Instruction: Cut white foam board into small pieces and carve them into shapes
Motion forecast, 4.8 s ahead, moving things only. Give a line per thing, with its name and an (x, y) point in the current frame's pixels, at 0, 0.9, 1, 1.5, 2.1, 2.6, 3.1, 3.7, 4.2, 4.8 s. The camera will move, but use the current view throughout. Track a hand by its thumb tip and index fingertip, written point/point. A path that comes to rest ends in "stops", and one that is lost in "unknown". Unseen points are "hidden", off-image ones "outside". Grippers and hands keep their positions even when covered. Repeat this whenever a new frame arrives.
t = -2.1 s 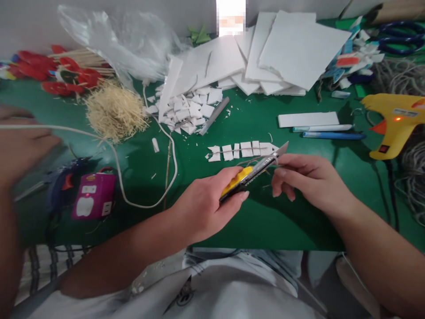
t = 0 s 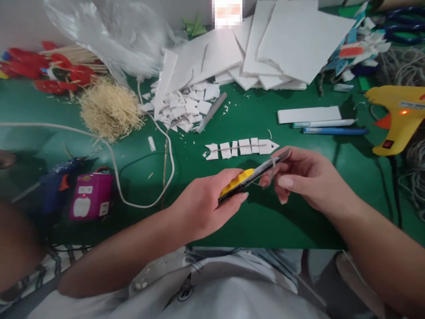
piece of jute twine: (274, 165) (277, 162) (277, 161) (277, 161) (275, 166) (291, 147) (283, 165) (280, 165) (277, 164) (274, 169)
looped piece of jute twine: (264, 182) (269, 180) (271, 179) (272, 177) (271, 179) (278, 172) (279, 174) (276, 175) (273, 175) (272, 177)
left hand: (242, 192)/(244, 177) (241, 191)/(244, 178) (241, 191)/(244, 178) (240, 193)/(239, 190) (246, 193)/(232, 202) (247, 193)/(232, 202) (249, 197)/(234, 205) (249, 194)/(235, 203) (250, 192)/(236, 200) (251, 192)/(242, 201)
right hand: (272, 182)/(270, 168) (264, 165)/(274, 171) (267, 162)/(275, 166) (269, 162)/(272, 165) (270, 165)/(279, 175) (286, 148)/(289, 158) (278, 161)/(279, 168) (281, 164)/(275, 171) (279, 166)/(275, 175) (275, 171)/(274, 182)

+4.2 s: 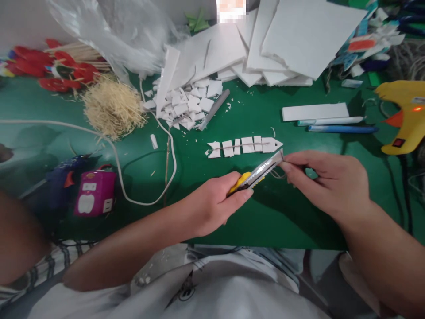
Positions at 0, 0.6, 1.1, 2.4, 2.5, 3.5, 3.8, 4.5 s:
yellow utility knife: (249, 179) (250, 180) (252, 180) (254, 200) (252, 199) (248, 199) stops
piece of jute twine: (281, 163) (278, 168) (281, 165) (305, 155) (294, 162) (396, 104) (288, 160) (260, 174)
looped piece of jute twine: (278, 174) (275, 176) (279, 175) (272, 184) (268, 185) (202, 174) (199, 170) (191, 160)
left hand: (253, 191)/(238, 199) (254, 191)/(245, 200) (255, 190)/(242, 200) (271, 203)/(263, 187) (268, 193)/(265, 190) (193, 167)/(187, 174) (237, 182)/(235, 169) (254, 172)/(237, 179)
right hand: (283, 164)/(278, 174) (279, 170)/(278, 181) (285, 163)/(287, 174) (306, 162)/(298, 178) (295, 167)/(288, 181) (369, 106)/(369, 126) (306, 155)/(304, 166) (270, 176)/(270, 184)

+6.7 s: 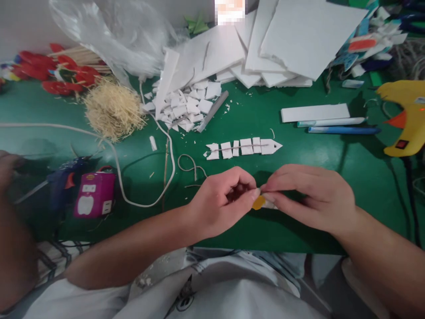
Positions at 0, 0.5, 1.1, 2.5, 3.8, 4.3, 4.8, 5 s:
piece of jute twine: (260, 190) (257, 172) (261, 171) (269, 167) (274, 173) (272, 168) (273, 172) (272, 174)
left hand: (258, 193)/(254, 196) (252, 175)/(252, 178) (257, 175)/(254, 178) (268, 167)/(260, 172) (272, 177)/(265, 177) (272, 170)/(261, 172) (274, 176)/(267, 176) (275, 181)/(272, 180)
right hand: (266, 191)/(266, 197) (262, 180)/(258, 168) (268, 172)/(253, 174) (273, 171)/(263, 161) (275, 168)/(264, 158) (274, 167)/(265, 161) (277, 170)/(260, 173) (276, 170)/(262, 172)

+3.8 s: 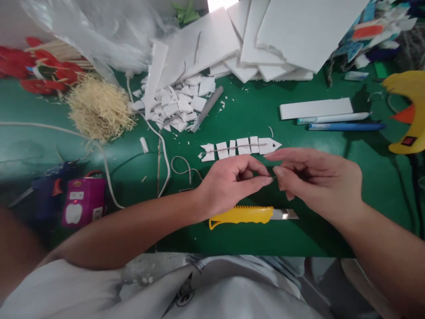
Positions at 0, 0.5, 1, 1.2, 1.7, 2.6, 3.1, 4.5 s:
right hand: (275, 170)/(262, 161) (273, 170)/(263, 165) (277, 174)/(258, 178) (276, 173)/(260, 177) (272, 176)/(262, 168) (278, 170)/(262, 171) (278, 174)/(278, 161) (277, 170)/(262, 172)

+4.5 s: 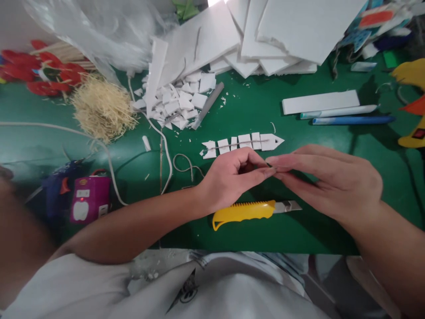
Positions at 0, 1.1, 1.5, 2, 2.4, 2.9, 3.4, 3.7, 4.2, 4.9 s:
segmented white foam fish: (242, 143) (247, 140) (260, 142) (260, 143) (261, 144) (259, 144) (259, 145) (259, 145) (262, 148) (264, 152)
piece of jute twine: (271, 166) (269, 156) (271, 155) (271, 153) (271, 153) (272, 153) (273, 154) (273, 155) (274, 156) (275, 157)
left hand: (278, 172)/(263, 175) (261, 157)/(261, 160) (265, 154)/(259, 158) (263, 155)/(259, 155) (265, 156)/(261, 155) (268, 153)/(260, 156) (267, 153)/(262, 155) (265, 154)/(260, 157) (269, 155)/(265, 158) (262, 156)/(261, 157)
right hand: (280, 166)/(264, 167) (273, 150)/(271, 139) (278, 151)/(268, 141) (276, 152)/(266, 142) (275, 155)/(265, 145) (275, 156)/(265, 148) (273, 160)/(263, 152) (281, 163)/(260, 153) (283, 157)/(266, 150) (286, 156)/(263, 149)

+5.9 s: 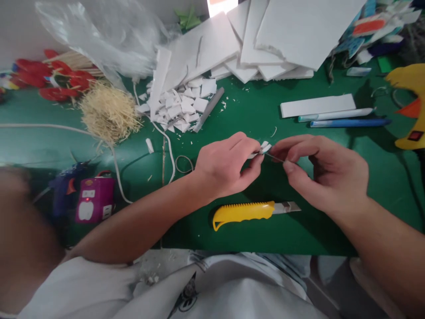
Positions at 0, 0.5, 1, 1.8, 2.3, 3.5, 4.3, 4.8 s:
segmented white foam fish: (262, 149) (261, 147) (258, 144) (238, 147) (256, 161) (262, 163) (254, 160) (252, 161)
piece of jute twine: (276, 158) (272, 156) (270, 155) (272, 166) (281, 150) (304, 161) (291, 158) (298, 152)
left hand: (258, 155)/(257, 155) (256, 153)/(253, 155) (258, 152)/(252, 156) (278, 172)/(258, 176) (275, 172)/(273, 160) (260, 167)/(275, 155) (269, 173)/(279, 153) (267, 166)/(274, 153)
right hand: (283, 165)/(289, 171) (304, 169)/(315, 183) (300, 169)/(309, 182) (270, 168)/(263, 168) (273, 166)/(283, 167) (316, 161)/(325, 163) (287, 168)/(300, 171) (299, 161)/(306, 161)

